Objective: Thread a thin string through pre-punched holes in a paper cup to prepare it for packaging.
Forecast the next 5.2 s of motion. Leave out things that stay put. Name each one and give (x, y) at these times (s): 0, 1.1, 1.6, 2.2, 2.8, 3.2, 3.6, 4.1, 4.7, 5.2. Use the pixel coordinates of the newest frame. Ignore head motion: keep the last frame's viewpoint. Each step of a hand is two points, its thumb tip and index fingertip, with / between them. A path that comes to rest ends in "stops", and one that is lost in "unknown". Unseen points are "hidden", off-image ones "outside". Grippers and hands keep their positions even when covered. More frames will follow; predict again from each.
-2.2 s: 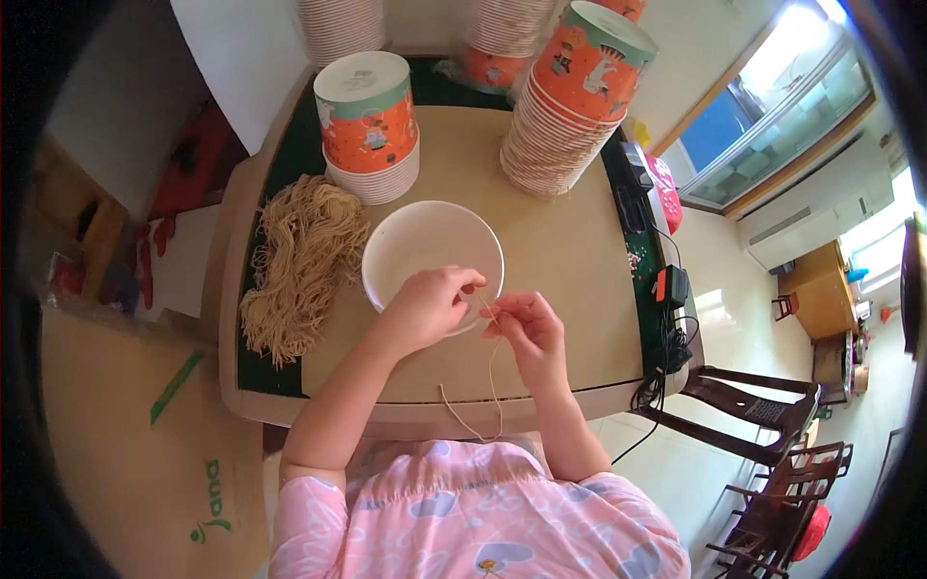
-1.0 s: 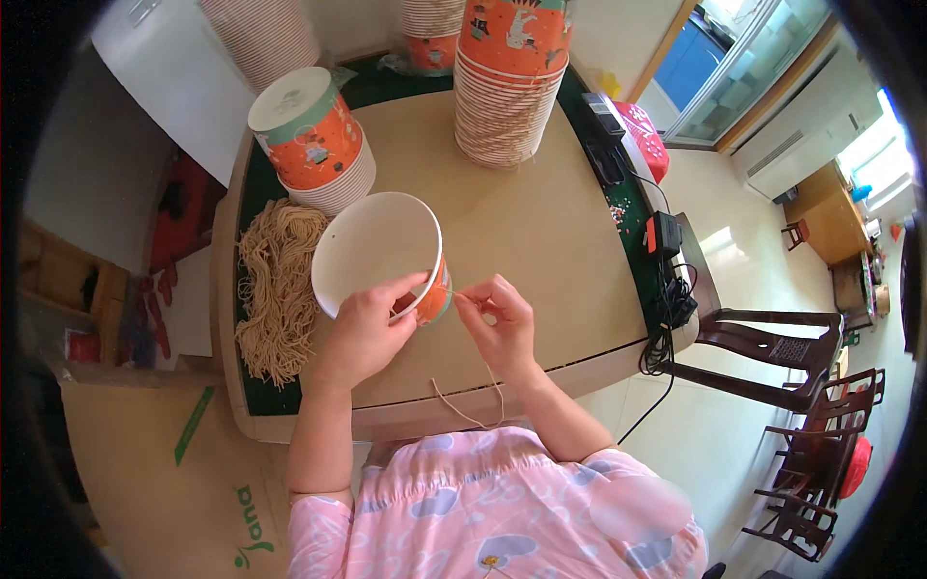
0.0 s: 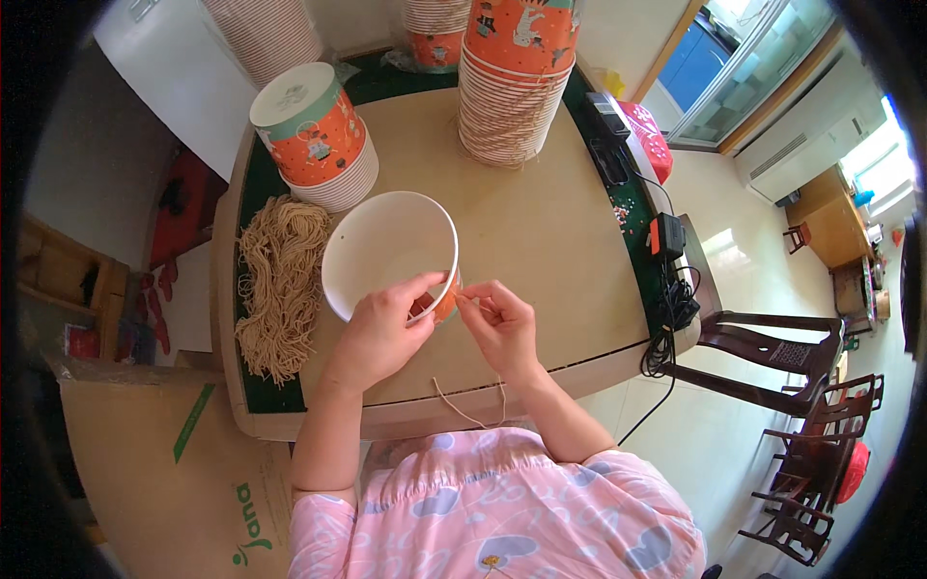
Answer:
orange paper cup with white interior: (391, 256) (412, 268) (412, 268) (412, 268) (412, 268) (389, 253) (392, 257) (409, 271) (402, 270) (396, 284)
thin beige string: (503, 402) (505, 404) (504, 400) (505, 400) (502, 400) (504, 402) (502, 400) (498, 399) (493, 399) (482, 382)
left hand: (436, 316)/(443, 277) (473, 325)/(455, 337) (477, 329)/(467, 327) (480, 321)/(465, 330) (480, 316)/(473, 300) (426, 305)/(433, 283) (434, 315)/(444, 288) (470, 306)/(474, 295) (464, 301)/(462, 300) (461, 297)/(461, 298)
right hand: (462, 303)/(462, 303) (473, 343)/(477, 336) (488, 327)/(488, 324) (488, 329)/(488, 329) (492, 317)/(494, 318) (457, 306)/(459, 302) (453, 309)/(455, 308) (484, 304)/(486, 297) (490, 306)/(491, 281) (481, 298)/(477, 263)

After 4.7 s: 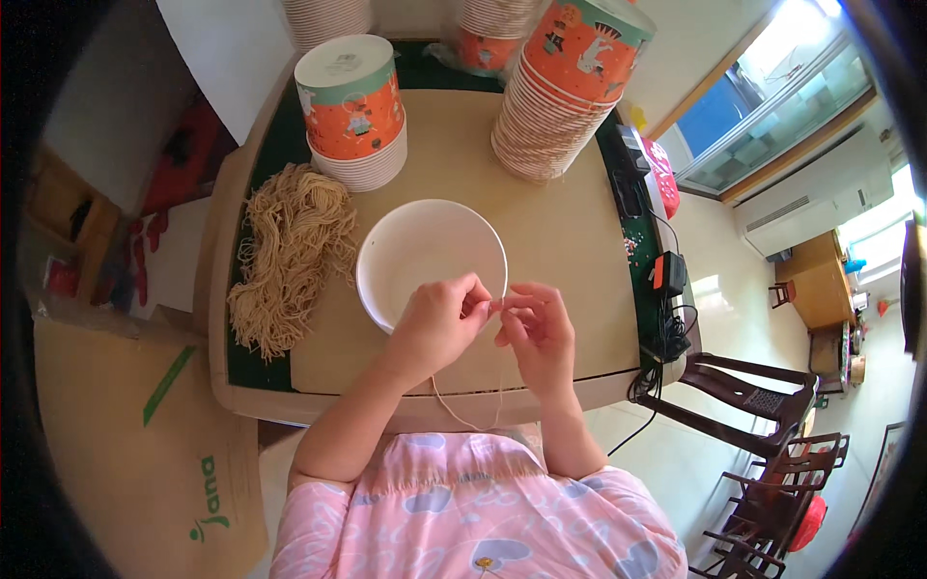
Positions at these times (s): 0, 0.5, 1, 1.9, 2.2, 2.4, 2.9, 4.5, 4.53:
orange paper cup with white interior: (430, 263) (422, 276) (423, 278) (424, 278) (432, 275) (433, 274) (439, 278) (419, 280) (420, 280)
thin beige string: (498, 405) (490, 387) (488, 367) (457, 364) (462, 357) (468, 354) (458, 343) (472, 358) (472, 358)
left hand: (483, 305)/(481, 303) (481, 300)/(480, 301) (487, 292)/(487, 250) (482, 267)/(490, 259) (484, 274)/(491, 283) (491, 277)/(499, 300) (504, 292)/(498, 307) (488, 317)/(485, 312) (487, 316)/(485, 311)
right hand: (509, 314)/(515, 289) (503, 304)/(507, 270) (505, 296)/(498, 254) (508, 294)/(505, 268) (509, 293)/(509, 282) (506, 293)/(507, 285) (497, 312)/(495, 308) (502, 313)/(519, 282) (502, 313)/(519, 282)

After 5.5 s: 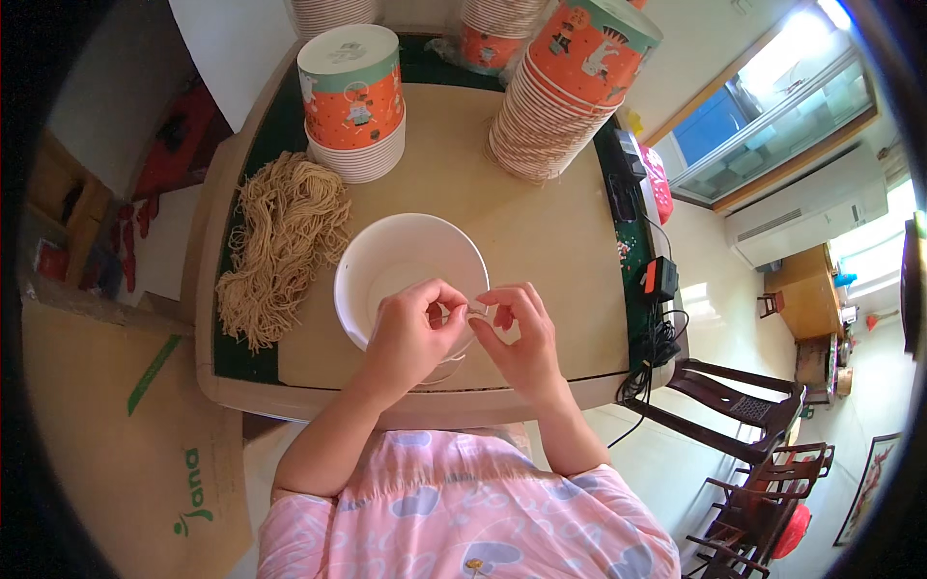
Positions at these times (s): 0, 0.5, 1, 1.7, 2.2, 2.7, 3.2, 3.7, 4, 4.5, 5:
orange paper cup with white interior: (410, 278) (411, 276) (411, 278) (410, 279) (407, 278) (407, 284) (408, 282) (410, 282) (408, 282) (409, 283) (497, 266)
thin beige string: (458, 358) (457, 358) (457, 359) (454, 359) (461, 356) (455, 365) (464, 356) (441, 367) (428, 373) (462, 297) (421, 258)
left hand: (462, 309)/(459, 307) (463, 310)/(460, 302) (457, 313)/(454, 305) (455, 310)/(456, 302) (453, 299)/(450, 295) (471, 317)/(461, 311) (477, 314)/(472, 307) (472, 305)/(476, 323) (475, 304)/(480, 323) (444, 291)/(452, 310) (397, 280)/(420, 280)
right hand: (478, 318)/(487, 300) (475, 316)/(480, 308) (476, 314)/(480, 308) (470, 315)/(474, 310) (474, 314)/(478, 309) (480, 313)/(478, 302) (487, 310)/(487, 302) (492, 307)/(495, 302) (488, 314)/(491, 308) (493, 313)/(492, 310) (509, 198)/(507, 195)

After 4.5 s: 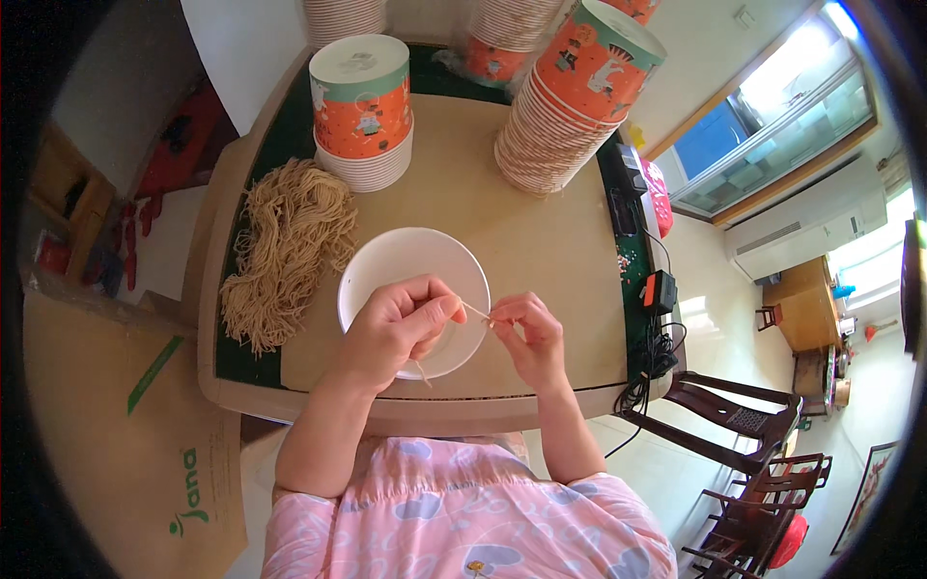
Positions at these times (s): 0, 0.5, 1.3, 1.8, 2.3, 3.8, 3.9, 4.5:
orange paper cup with white interior: (414, 292) (501, 278) (485, 267) stops
thin beige string: (466, 307) (427, 268) (466, 278) (461, 311) (460, 313) (462, 304) stops
left hand: (450, 301)/(457, 319) (404, 289)/(427, 289) (455, 346)/(483, 324) (450, 394)/(463, 393) (465, 389)/(468, 381) (469, 373)/(463, 367) (468, 376)/(465, 368) (471, 377)/(449, 380)
right hand: (495, 323)/(495, 321) (513, 211)/(511, 209) (460, 381)/(451, 377) (507, 349)/(496, 340) (474, 400)/(498, 343) (475, 378)/(474, 382) (476, 379)/(474, 382) (464, 381)/(467, 379)

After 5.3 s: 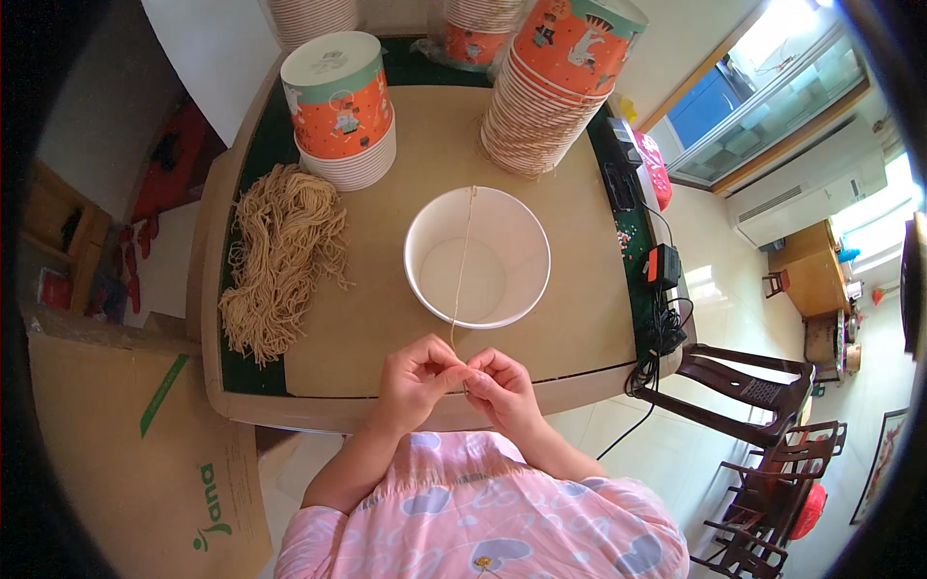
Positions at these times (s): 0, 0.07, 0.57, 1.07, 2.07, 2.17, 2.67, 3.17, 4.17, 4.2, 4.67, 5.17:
orange paper cup with white interior: (477, 256) (477, 256) (477, 256) (477, 256) (450, 270) (451, 269) (443, 271) stops
thin beige string: (456, 297) (456, 297) (457, 296) (462, 275) (444, 294) (434, 292) (412, 267) (394, 286) (402, 283) (402, 283) (402, 281) (406, 275)
left hand: (468, 373)/(460, 370) (468, 372)/(461, 369) (465, 367)/(467, 367) (476, 331)/(491, 313) (488, 334)/(497, 313) (490, 329)/(497, 311) (490, 324)/(483, 321) (495, 329)/(488, 312) (498, 301)/(486, 328) (498, 300)/(486, 328) (486, 289)/(478, 321) (496, 309)/(485, 327)
right hand: (472, 372)/(469, 373) (472, 372)/(469, 373) (472, 370)/(469, 373) (488, 345)/(489, 350) (497, 328)/(497, 330) (499, 327)/(499, 328) (520, 335)/(521, 322) (497, 323)/(507, 299) (503, 318)/(505, 313) (501, 320)/(503, 314) (488, 326)/(490, 319) (482, 331)/(479, 326)

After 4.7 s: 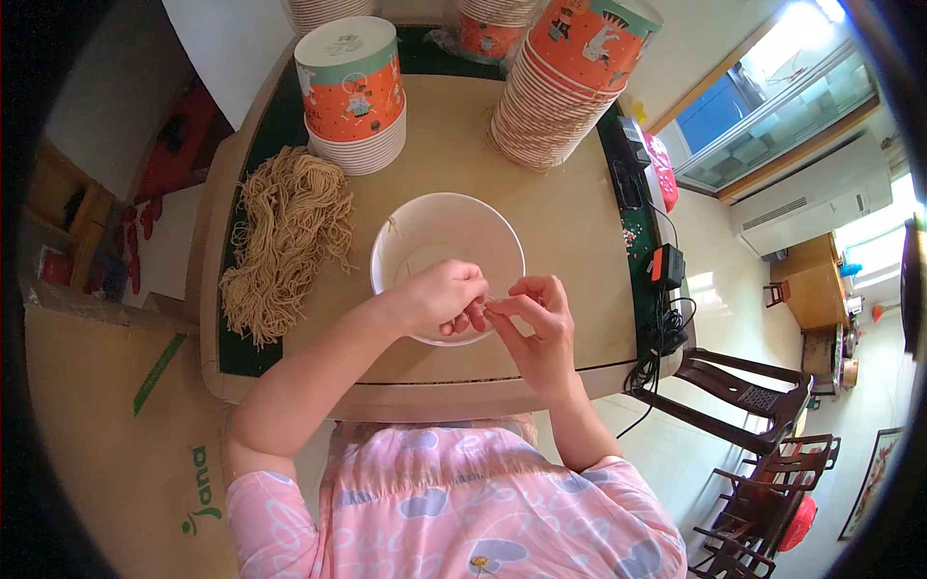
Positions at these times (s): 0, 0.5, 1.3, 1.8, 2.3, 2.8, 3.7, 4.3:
orange paper cup with white interior: (446, 259) (450, 262) (438, 262) (433, 261) (435, 261) (435, 261) (429, 258) (427, 262)
thin beige string: (407, 266) (411, 260) (410, 287) (406, 281) (405, 286) (408, 288) (397, 279) (397, 282)
left hand: (491, 279)/(482, 310) (500, 299)/(489, 317) (494, 320)/(491, 314) (484, 317)/(482, 310) (485, 309)/(483, 301) (487, 313)/(486, 309) (465, 303)/(469, 285) (476, 313)/(475, 307)

